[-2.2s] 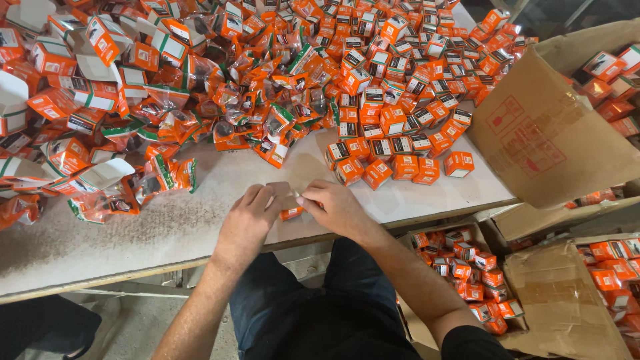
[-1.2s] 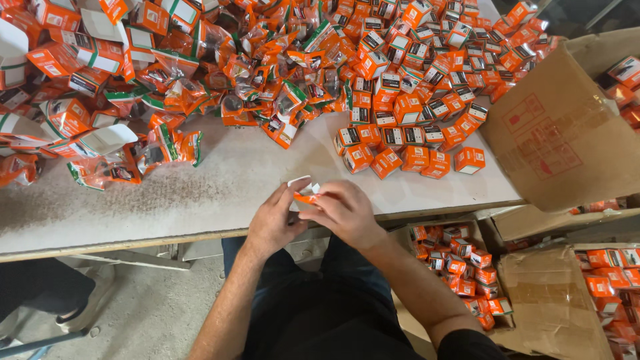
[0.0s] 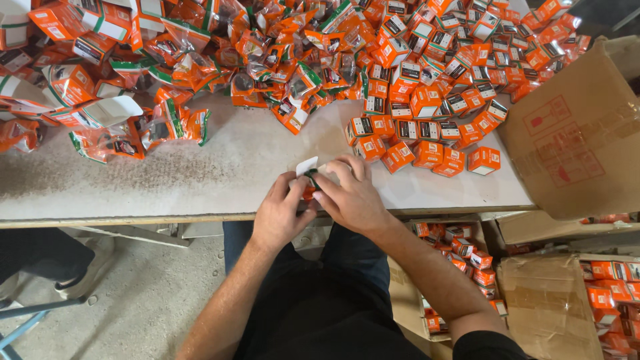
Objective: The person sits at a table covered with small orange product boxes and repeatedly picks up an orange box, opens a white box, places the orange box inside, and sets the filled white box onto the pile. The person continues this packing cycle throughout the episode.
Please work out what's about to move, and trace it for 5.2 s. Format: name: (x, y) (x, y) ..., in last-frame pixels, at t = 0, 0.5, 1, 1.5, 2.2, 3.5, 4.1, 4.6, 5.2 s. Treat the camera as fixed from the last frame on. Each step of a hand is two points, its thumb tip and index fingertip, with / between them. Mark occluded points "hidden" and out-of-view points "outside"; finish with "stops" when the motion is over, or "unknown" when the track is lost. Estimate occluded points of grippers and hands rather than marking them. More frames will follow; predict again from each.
small orange carton: (172, 96) (172, 96) (172, 96) (172, 96) (172, 96) (169, 99) (296, 179) (306, 190) (306, 175)
orange and green plastic packet: (303, 83) (303, 83) (303, 83) (303, 83) (303, 83) (306, 83) (347, 194) (332, 190) (335, 187)
left hand: (312, 207)/(305, 179) (306, 205)/(300, 184) (307, 202)/(301, 185) (309, 200)/(305, 184) (318, 203)/(304, 182) (194, 100)/(154, 66) (293, 195)/(276, 165) (292, 207)/(307, 194) (310, 194)/(302, 171)
right hand: (317, 197)/(316, 176) (312, 198)/(307, 179) (321, 195)/(315, 169) (320, 194)/(313, 180) (322, 192)/(318, 179) (292, 91)/(294, 69) (328, 181)/(331, 172) (319, 186)/(322, 157) (316, 192)/(332, 160)

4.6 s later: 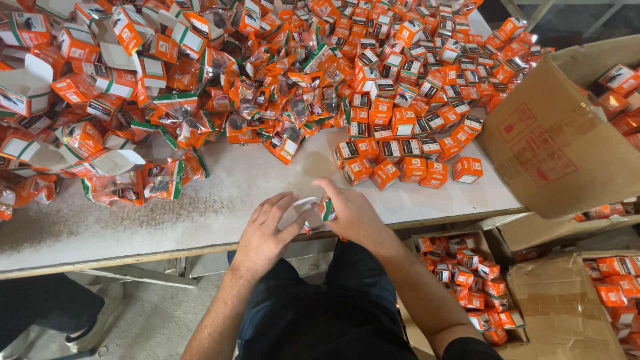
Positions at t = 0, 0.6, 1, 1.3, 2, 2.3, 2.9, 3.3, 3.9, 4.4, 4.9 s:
small orange carton: (303, 214) (302, 201) (304, 204) (303, 206) (305, 204) (308, 203) (309, 201) (306, 201) (314, 214) stops
orange and green plastic packet: (326, 211) (330, 209) (343, 201) (303, 204) (306, 208) (308, 208) (309, 210) hidden hidden hidden hidden
left hand: (291, 232)/(304, 217) (308, 219)/(299, 197) (311, 223)/(302, 189) (312, 224)/(293, 190) (309, 224)/(305, 195) (311, 226)/(304, 199) (308, 226)/(305, 202) (308, 225)/(307, 205) (311, 228)/(295, 212) (310, 229)/(307, 213) (312, 228)/(308, 216)
right hand: (316, 209)/(316, 181) (314, 216)/(325, 184) (334, 216)/(356, 184) (316, 220)/(311, 197) (314, 203)/(313, 194) (318, 207)/(318, 194) (312, 219)/(313, 198) (318, 216)/(311, 203) (317, 218)/(313, 206) (318, 225)/(309, 209) (320, 225)/(313, 213)

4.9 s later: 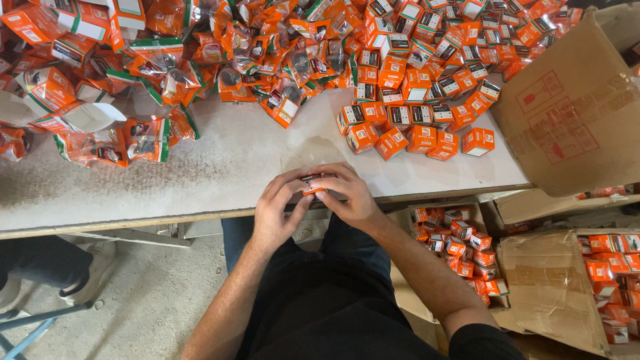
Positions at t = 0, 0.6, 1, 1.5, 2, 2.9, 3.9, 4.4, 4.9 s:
small orange carton: (83, 119) (83, 119) (83, 119) (83, 119) (83, 119) (252, 153) (306, 170) stops
orange and green plastic packet: (147, 139) (147, 139) (147, 139) (147, 139) (216, 156) (328, 175) (334, 188) (303, 174) (308, 174)
orange and green plastic packet: (182, 125) (182, 125) (182, 125) (182, 125) (203, 127) (214, 126) stops
left hand: (310, 196)/(306, 184) (307, 199)/(306, 192) (309, 201)/(295, 183) (295, 201)/(294, 189) (214, 163)/(209, 154) (239, 157)/(237, 146) (310, 190)/(303, 158) (308, 191)/(298, 159) (313, 189)/(303, 164)
right hand: (319, 193)/(312, 181) (317, 203)/(312, 187) (322, 198)/(308, 188) (323, 204)/(307, 187) (295, 181)/(289, 152) (315, 166)/(308, 161) (333, 198)/(339, 163) (317, 193)/(302, 172) (316, 170)/(311, 160)

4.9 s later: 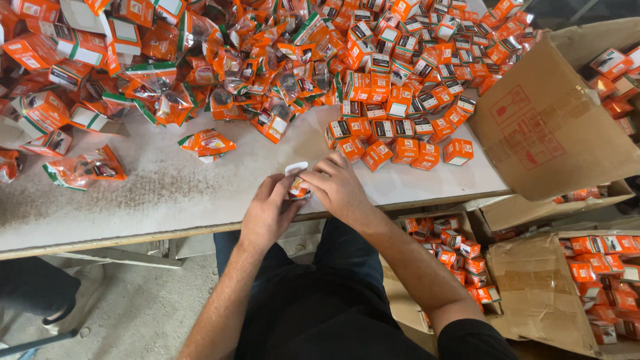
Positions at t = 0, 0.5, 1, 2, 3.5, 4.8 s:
orange and green plastic packet: (207, 144) (207, 144) (207, 144) (207, 144) (282, 183) (318, 182)
left hand: (304, 202)/(294, 178) (299, 203)/(286, 178) (294, 201)/(293, 182) (304, 208)/(292, 190) (222, 105)/(219, 89) (302, 213)/(284, 203)
right hand: (307, 183)/(302, 174) (301, 196)/(302, 175) (305, 191)/(304, 167) (308, 200)/(302, 188) (268, 191)/(267, 157) (309, 187)/(312, 179)

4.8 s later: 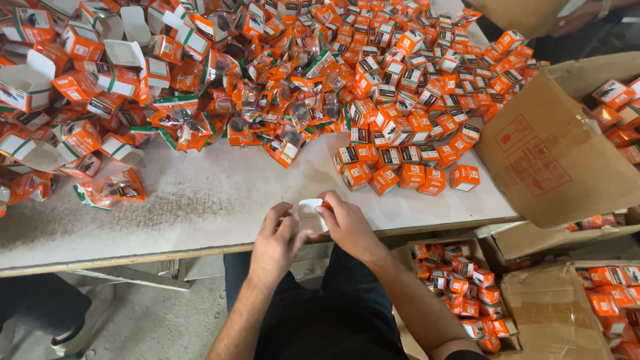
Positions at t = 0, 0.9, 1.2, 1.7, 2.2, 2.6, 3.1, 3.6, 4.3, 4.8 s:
orange and green plastic packet: (326, 205) (309, 206) (306, 212) (309, 217) (315, 213) hidden hidden hidden hidden hidden
small orange carton: (311, 218) (305, 208) (306, 207) (310, 211) (315, 209) (315, 217) (312, 217) (320, 210) (327, 142) (327, 142)
orange and green plastic packet: (111, 189) (111, 189) (111, 189) (111, 189) (111, 189) (111, 189) (111, 189) (111, 189) (263, 206) (306, 211)
small orange carton: (122, 151) (122, 151) (122, 151) (122, 151) (122, 151) (122, 151) (122, 151) (122, 151) (119, 153) (258, 226)
left hand: (310, 235)/(293, 226) (313, 229)/(303, 192) (312, 226)/(306, 203) (313, 234)/(305, 209) (311, 230)/(308, 216) (316, 231)/(302, 218) (315, 231)/(298, 211) (254, 213)/(248, 194) (142, 159)/(105, 136) (260, 225)/(260, 198)
right hand: (318, 210)/(320, 203) (323, 226)/(315, 205) (323, 226)/(308, 209) (314, 228)/(313, 209) (319, 227)/(322, 199) (320, 218)/(319, 199) (315, 225)/(312, 214) (328, 218)/(323, 204) (261, 212)/(264, 199) (291, 216)/(294, 197)

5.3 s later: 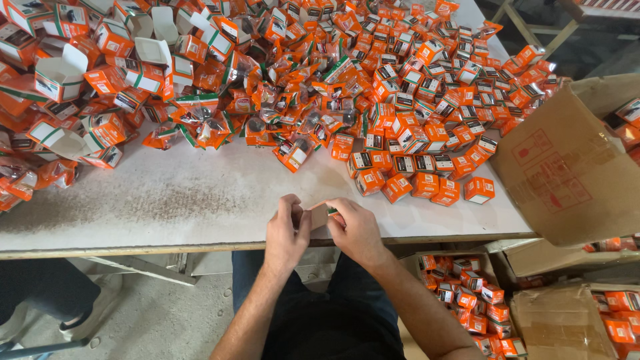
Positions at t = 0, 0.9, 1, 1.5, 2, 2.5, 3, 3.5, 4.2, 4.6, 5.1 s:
orange and green plastic packet: (333, 212) (336, 208) (335, 222) (353, 222) (357, 220) (331, 205) (311, 214) (313, 212) (315, 209) hidden hidden
small orange carton: (314, 217) (314, 207) (312, 206) (313, 205) (313, 206) (313, 206) (314, 208) (314, 205) stops
left hand: (308, 211)/(298, 201) (317, 225)/(306, 207) (315, 224)/(306, 201) (316, 223)/(308, 196) (317, 225)/(307, 197) (317, 227)/(307, 198) (316, 229)/(309, 197) (317, 225)/(312, 199) (314, 225)/(301, 206) (316, 226)/(315, 212) (316, 227)/(314, 214)
right hand: (332, 216)/(329, 200) (320, 215)/(333, 193) (325, 233)/(333, 196) (346, 214)/(352, 217) (345, 212)/(339, 208) (329, 218)/(339, 186) (323, 222)/(312, 203) (321, 213)/(316, 202) (315, 220)/(315, 203) stops

